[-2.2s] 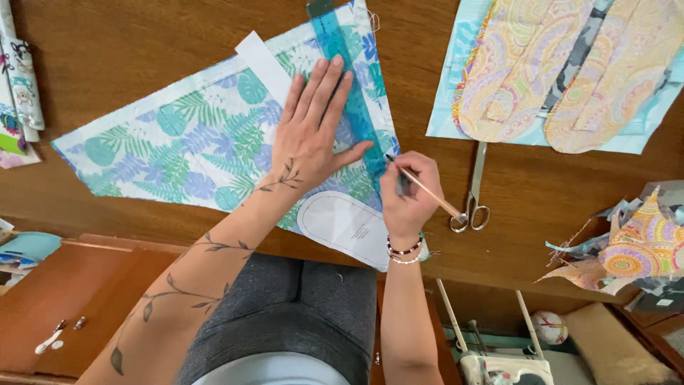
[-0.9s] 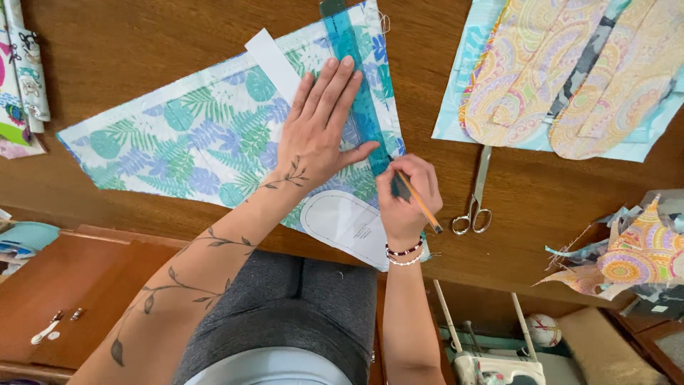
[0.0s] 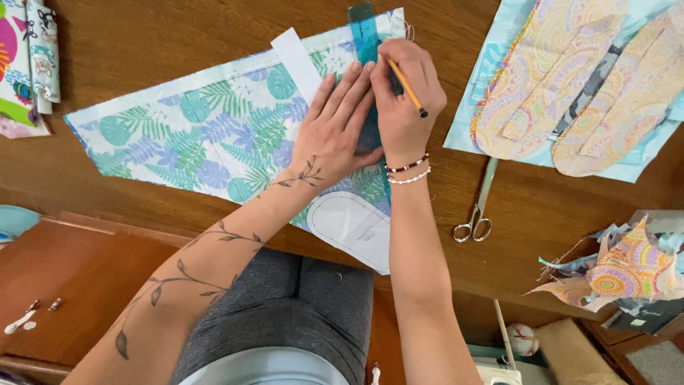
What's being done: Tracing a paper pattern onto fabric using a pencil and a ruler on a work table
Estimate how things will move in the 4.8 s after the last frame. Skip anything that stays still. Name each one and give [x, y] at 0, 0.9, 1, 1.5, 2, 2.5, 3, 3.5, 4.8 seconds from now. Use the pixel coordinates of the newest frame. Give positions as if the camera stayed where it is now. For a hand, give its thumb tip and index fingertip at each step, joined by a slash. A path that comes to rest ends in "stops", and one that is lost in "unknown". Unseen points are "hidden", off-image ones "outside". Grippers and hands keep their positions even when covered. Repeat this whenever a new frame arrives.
orange pen with black ends: [405, 84] [438, 158] [439, 154] [570, 250] [592, 265] [514, 252] [516, 301] [462, 284] [429, 306]
translucent teal ruler: [373, 105] [382, 93] [379, 89] [530, 135] [559, 161] [557, 185] stops
white rectangular paper strip: [302, 73] [316, 91] [316, 93] [333, 124] [337, 117] outside outside outside hidden
left hand: [396, 141]/[378, 79] [313, 114]/[334, 105] [316, 111]/[339, 106] [326, 132]/[332, 108] [335, 124]/[328, 117] [363, 6]/outside [350, 195]/[369, 189] [242, 226]/[251, 194] [226, 239]/[234, 216]
right hand: [386, 54]/[382, 53] [394, 177]/[427, 189] [399, 177]/[429, 190] [510, 219]/[523, 251] [562, 240]/[553, 259] [487, 233]/[483, 266] [517, 281]/[498, 239] [472, 267]/[474, 261] [448, 302]/[452, 303]

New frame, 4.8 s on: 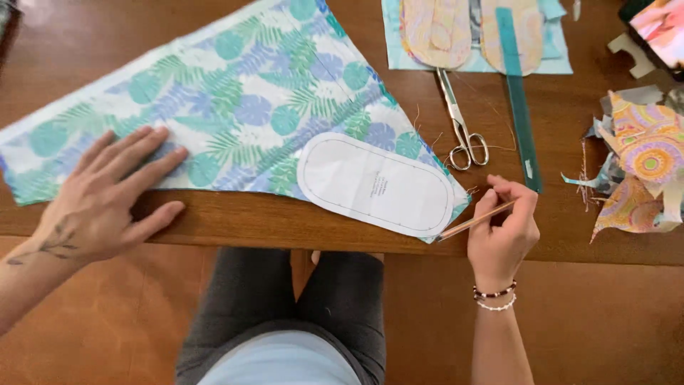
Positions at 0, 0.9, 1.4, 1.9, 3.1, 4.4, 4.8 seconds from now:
orange pen with black ends: [479, 219] [399, 171] [423, 151] [407, 158] [428, 139] [395, 173] [396, 175]
white oval paper pattern: [375, 185] [371, 182] [380, 159] [375, 159] [369, 167] [362, 172] [361, 173]
left hand: [177, 206]/[182, 150] [320, 226]/[306, 152] [320, 222]/[322, 160] [338, 235]/[337, 203] [324, 193]/[311, 133] [326, 193]/[330, 151] [324, 194]/[324, 157]
right hand: [495, 191]/[499, 189] [365, 194]/[399, 148] [384, 152]/[420, 127] [371, 153]/[414, 132] [398, 131]/[430, 126] [362, 193]/[398, 152] [360, 193]/[399, 154]

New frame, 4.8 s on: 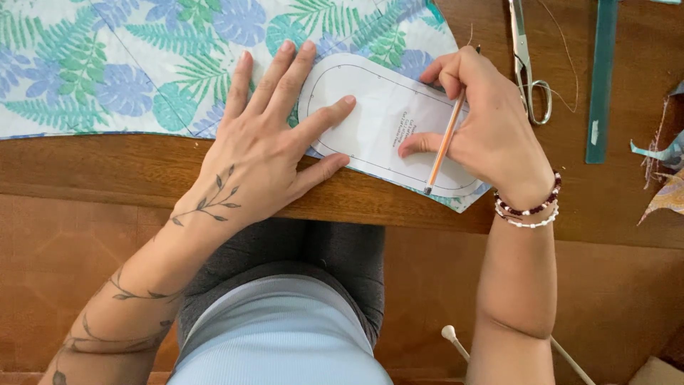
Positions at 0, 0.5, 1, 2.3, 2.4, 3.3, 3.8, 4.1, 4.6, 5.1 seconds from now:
orange pen with black ends: [449, 130] [448, 182] [452, 231] [441, 225] [440, 225] [443, 213] [435, 218] stops
left hand: [349, 155]/[351, 101] [347, 152]/[350, 100] [348, 148]/[351, 97] [348, 150]/[353, 93] [349, 148]/[353, 96] [348, 149]/[351, 96] [347, 150]/[353, 96] [347, 150]/[353, 97] [330, 139]/[362, 105] [406, 171]/[425, 110]
right hand: [394, 153]/[458, 99] [409, 152]/[454, 153] [422, 190]/[458, 216] [420, 173]/[445, 206] [423, 174]/[440, 202] [427, 172]/[444, 193] [427, 175]/[437, 205] [424, 179]/[436, 205] [419, 175]/[431, 177] [420, 175]/[440, 195]

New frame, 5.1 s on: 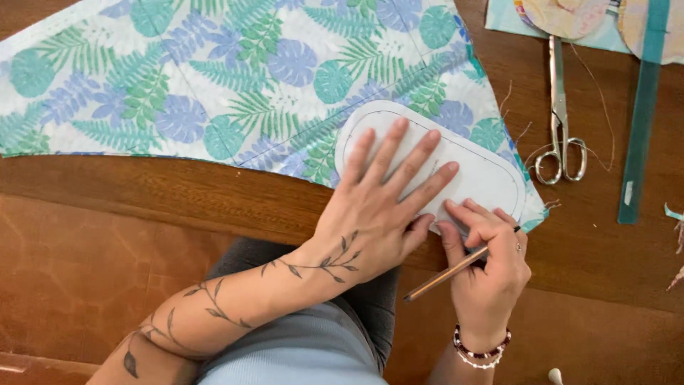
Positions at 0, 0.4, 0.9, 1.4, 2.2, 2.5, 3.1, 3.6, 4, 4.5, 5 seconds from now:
orange pen with black ends: [462, 264] [492, 267] [501, 273] [646, 306] [583, 165] [568, 161] [599, 175] [615, 195] [617, 210] [610, 233] [598, 258]
left hand: [433, 216]/[459, 161] [431, 219]/[465, 166] [469, 225]/[469, 222] [467, 232]/[510, 228] [466, 219]/[510, 217] [473, 214]/[507, 216] [466, 221]/[511, 217] [467, 225]/[510, 217] [465, 226]/[514, 218] [466, 228]/[517, 214] [464, 233]/[512, 222]
right hand: [447, 222]/[466, 244] [481, 228]/[503, 252] [491, 239]/[508, 257] [654, 228]/[610, 217] [538, 153]/[554, 151] [524, 149]/[532, 152] [552, 163]/[564, 164] [568, 180]/[584, 181] [571, 192]/[586, 195] [564, 210]/[579, 215] [556, 231]/[568, 236]

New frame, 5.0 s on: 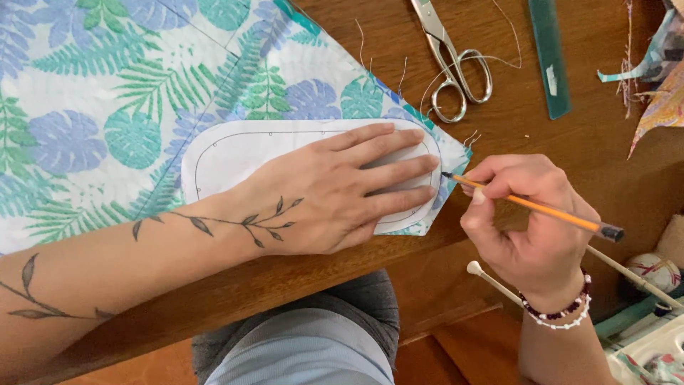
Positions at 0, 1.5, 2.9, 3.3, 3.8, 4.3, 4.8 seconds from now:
orange pen with black ends: [531, 203] [488, 270] [584, 292] [447, 269] [469, 244] [497, 207] [467, 159]
left hand: [384, 230]/[431, 193] [389, 231]/[426, 206] [386, 224]/[431, 207] [393, 223]/[433, 202] [394, 225]/[434, 205] [387, 227]/[446, 166] [392, 236]/[427, 183]
right hand: [479, 186]/[492, 188] [436, 251]/[447, 252] [504, 278]/[538, 284] [416, 232]/[465, 270] [429, 221]/[448, 225] [419, 214]/[487, 218] [411, 218]/[469, 181]

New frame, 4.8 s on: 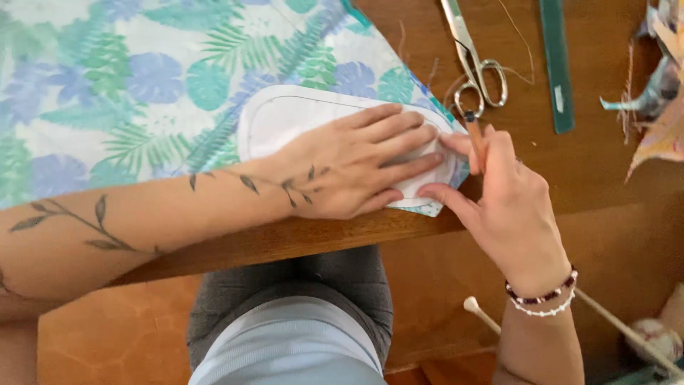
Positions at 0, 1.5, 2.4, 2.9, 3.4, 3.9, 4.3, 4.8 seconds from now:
orange pen with black ends: [477, 144] [456, 83] [428, 81] [436, 81] [402, 77] [373, 68] [357, 71] [319, 68]
left hand: [405, 199]/[442, 157] [381, 195]/[371, 109] [378, 194]/[367, 110] [379, 193]/[366, 112] [378, 195]/[363, 112] [376, 195]/[353, 106] [373, 195]/[351, 110] [373, 196]/[350, 114]
right hand: [423, 193]/[477, 165] [419, 85]/[431, 78] [389, 84]/[397, 79] [398, 84]/[411, 80] [368, 83]/[376, 75] [340, 78]/[349, 71] [324, 81]/[330, 77] [288, 79]/[291, 74]

